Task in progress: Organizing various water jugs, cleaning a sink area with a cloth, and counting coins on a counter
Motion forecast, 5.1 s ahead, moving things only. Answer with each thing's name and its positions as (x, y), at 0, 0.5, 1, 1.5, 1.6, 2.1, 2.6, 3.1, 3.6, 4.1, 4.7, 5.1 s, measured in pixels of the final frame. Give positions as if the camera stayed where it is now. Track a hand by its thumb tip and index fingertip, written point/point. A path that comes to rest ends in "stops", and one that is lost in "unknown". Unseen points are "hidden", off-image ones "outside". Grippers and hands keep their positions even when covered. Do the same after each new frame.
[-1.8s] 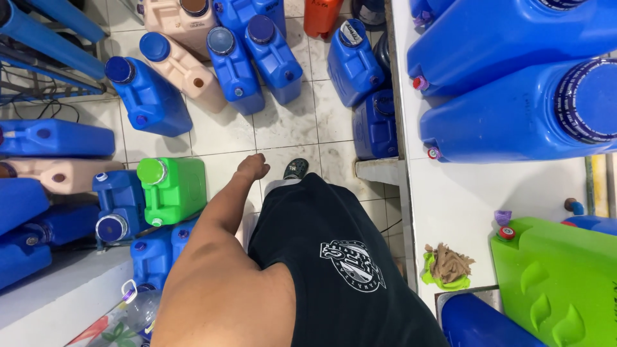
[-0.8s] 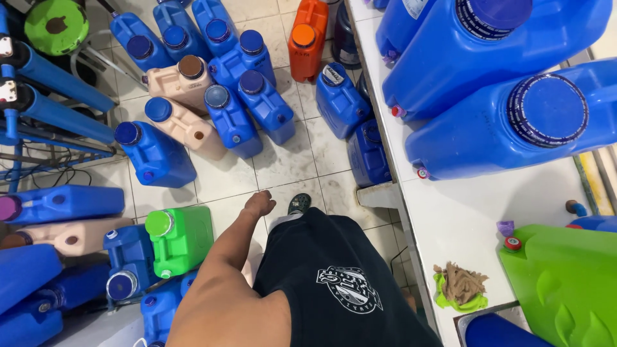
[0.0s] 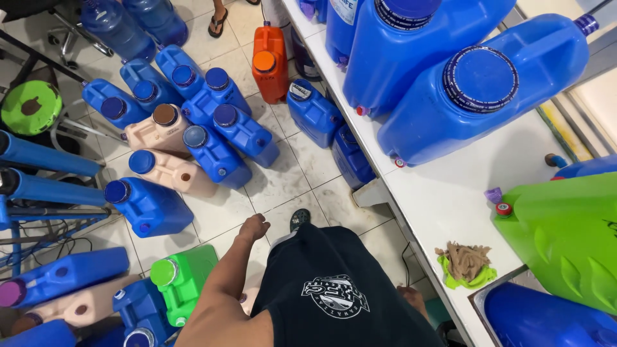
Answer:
right hand: (396, 292)/(398, 293) (392, 294)/(393, 296) (394, 292)/(397, 293) (398, 287)/(401, 292) (401, 288)/(404, 297) (404, 288)/(405, 288) (400, 287)/(401, 281) (401, 281)/(399, 283) (400, 283)/(400, 285) (398, 289)/(398, 282) (403, 290)/(405, 297) (397, 280)/(390, 266)

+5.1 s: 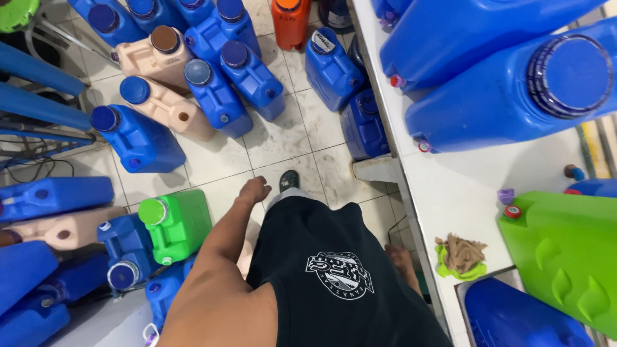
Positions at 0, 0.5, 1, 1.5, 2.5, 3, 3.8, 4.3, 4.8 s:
blue jerrycan with white label on cap: (334, 68) (334, 68) (337, 63) (321, 93) (214, 215) (215, 210) stops
orange jerrycan: (291, 21) (291, 21) (291, 21) (291, 21) (291, 21) (291, 21) (294, 25) (302, 129) (254, 192)
left hand: (270, 185)/(265, 182) (258, 185)/(253, 185) (325, 286)/(324, 293) (333, 268)/(336, 271) (331, 271)/(337, 272) unknown
right hand: (391, 257)/(385, 242) (361, 161)/(360, 165) (355, 76)/(363, 64) (340, 79)/(336, 73) (220, 199)/(203, 204) (305, 14)/(305, 11) (326, 50)/(324, 44) (319, 107)/(315, 102) (267, 183)/(264, 179)

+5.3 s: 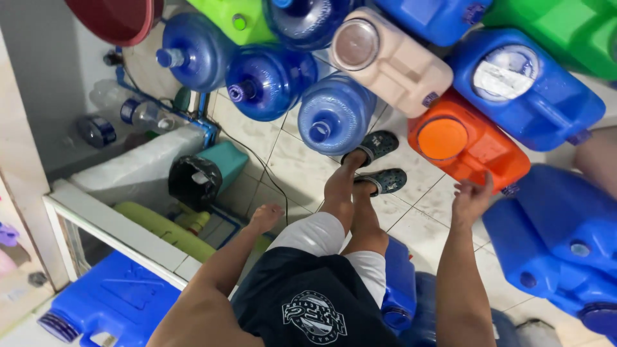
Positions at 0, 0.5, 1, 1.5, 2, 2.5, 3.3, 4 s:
left hand: (283, 210)/(282, 209) (284, 222)/(281, 219) (283, 206)/(283, 204) (303, 152)/(305, 147) (350, 149)/(348, 135) (442, 208)/(440, 186) outside/(613, 253) outside
right hand: (469, 184)/(489, 172) (473, 178)/(452, 195) (374, 244)/(387, 233) (392, 264)/(402, 261) (400, 320)/(403, 317) (441, 346)/(429, 331) outside outside

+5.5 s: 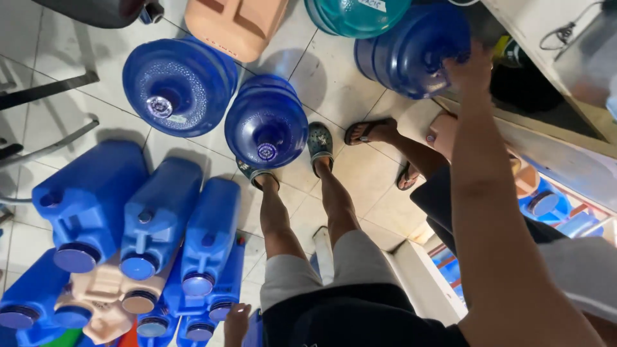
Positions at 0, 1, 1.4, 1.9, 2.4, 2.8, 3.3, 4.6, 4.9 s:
round blue water bottle: (266, 122) (266, 124) (267, 123) (260, 128) (261, 130) (272, 120) (332, 118) (355, 123) (355, 124)
round blue water bottle with small sticker: (179, 87) (179, 87) (179, 87) (179, 87) (179, 87) (179, 87) (179, 87) (197, 105) (244, 122)
left hand: (251, 308)/(254, 300) (255, 274)/(256, 269) (241, 287)/(242, 280) (231, 296)/(234, 292) (239, 208)/(231, 201) (254, 140)/(231, 132) (328, 123)/(302, 108) (198, 136)/(197, 129) (252, 157)/(259, 150)
right hand: (445, 60)/(474, 37) (250, 150)/(259, 122) (252, 166)/(278, 132) (288, 189)/(316, 174) (245, 152)/(246, 139) (266, 151)/(267, 153) (345, 138)/(342, 133) (375, 130)/(375, 131) (377, 131)/(376, 131)

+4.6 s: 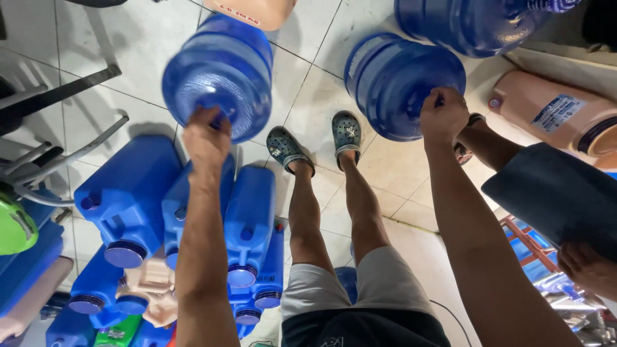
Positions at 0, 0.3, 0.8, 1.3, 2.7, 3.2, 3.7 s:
round blue water bottle: (405, 87) (406, 88) (409, 78) (416, 87) (473, 105) (498, 102) (503, 83)
round blue water bottle with small sticker: (220, 82) (274, 97) (292, 96) (330, 51) (364, 31) stops
left hand: (224, 118)/(222, 109) (286, 138)/(293, 129) (286, 139)/(257, 137) (323, 86)/(289, 89) (473, 121)/(430, 106) (511, 101)/(469, 82) (285, 157)/(268, 152)
right hand: (434, 94)/(434, 94) (436, 94)/(435, 95) (434, 93)/(433, 92) (440, 102)/(439, 103) (537, 112)/(524, 114) (580, 100)/(560, 106) (550, 99)/(582, 107)

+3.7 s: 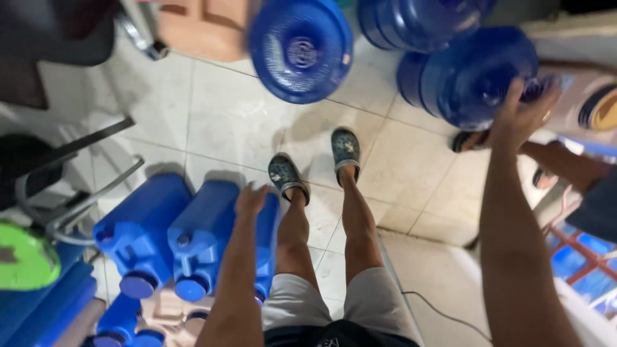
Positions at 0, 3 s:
left hand: (268, 184)/(254, 181) (12, 346)/(57, 335)
right hand: (517, 83)/(557, 85) outside

